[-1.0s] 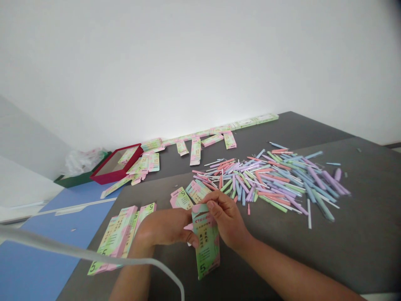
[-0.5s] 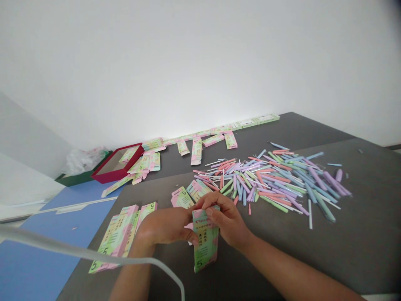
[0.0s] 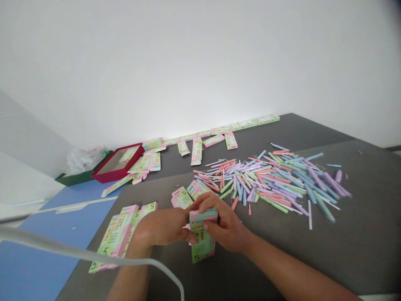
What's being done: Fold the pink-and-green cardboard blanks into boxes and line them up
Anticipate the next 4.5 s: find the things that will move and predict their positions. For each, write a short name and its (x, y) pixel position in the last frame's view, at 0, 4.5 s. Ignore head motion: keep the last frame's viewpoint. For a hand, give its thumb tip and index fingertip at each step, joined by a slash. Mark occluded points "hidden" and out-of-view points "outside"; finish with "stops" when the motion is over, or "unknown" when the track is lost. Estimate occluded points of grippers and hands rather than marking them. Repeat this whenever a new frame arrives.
pink-and-green cardboard box: (203, 236) (206, 224)
left hand: (191, 242)/(198, 225) (194, 233)/(199, 223)
right hand: (204, 225)/(199, 216) (207, 202)/(209, 192)

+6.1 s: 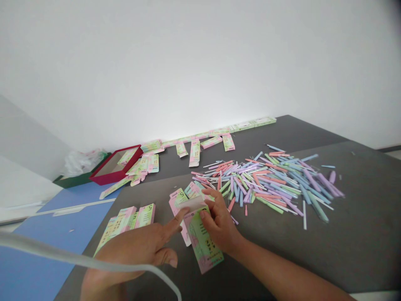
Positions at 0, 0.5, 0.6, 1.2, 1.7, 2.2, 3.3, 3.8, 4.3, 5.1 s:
pink-and-green cardboard box: (204, 237) (205, 241) (206, 235) (205, 244) (203, 250) (204, 251) (206, 255) (206, 258) (206, 252) (222, 194)
right hand: (200, 213)/(200, 197) (203, 207)/(200, 203) (206, 199)/(205, 198) (207, 206)/(203, 206) (209, 205)/(200, 208) (203, 208)/(199, 211) (204, 210)/(198, 214) (202, 217)/(200, 217) (206, 207)/(201, 208) (241, 172)/(238, 165)

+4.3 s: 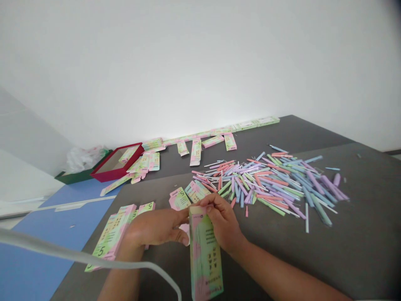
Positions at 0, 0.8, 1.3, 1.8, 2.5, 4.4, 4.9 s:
pink-and-green cardboard box: (206, 253) (223, 194) (212, 198) (210, 198) (208, 199) (199, 194) (218, 195)
left hand: (192, 243)/(200, 216) (208, 237)/(204, 213) unknown
right hand: (206, 207)/(202, 208) (242, 172)/(240, 166) (230, 178)/(225, 170) (230, 180)/(222, 166) (229, 176)/(220, 169) (218, 192)/(215, 172) (228, 178)/(227, 172)

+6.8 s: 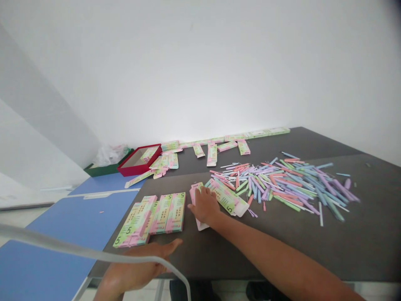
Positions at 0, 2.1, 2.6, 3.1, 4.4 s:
pink-and-green cardboard box blank: (199, 206) (227, 196) (232, 197) (233, 191) (226, 189)
left hand: (170, 266)/(181, 242) (220, 217)/(223, 187) (226, 217)/(231, 182) (226, 217)/(224, 183) (207, 206)/(203, 179)
right hand: (189, 207)/(194, 193) (219, 202)/(214, 203) (212, 209)/(211, 200) (213, 210)/(209, 197) (225, 194)/(220, 187)

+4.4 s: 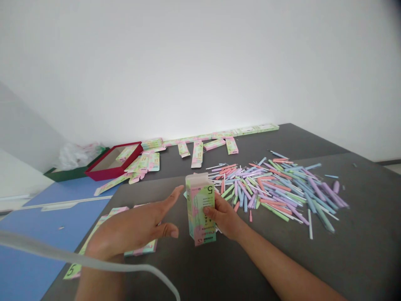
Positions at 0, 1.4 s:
left hand: (179, 229)/(180, 190) (204, 244)/(201, 235)
right hand: (203, 210)/(199, 200) (218, 189)/(199, 189)

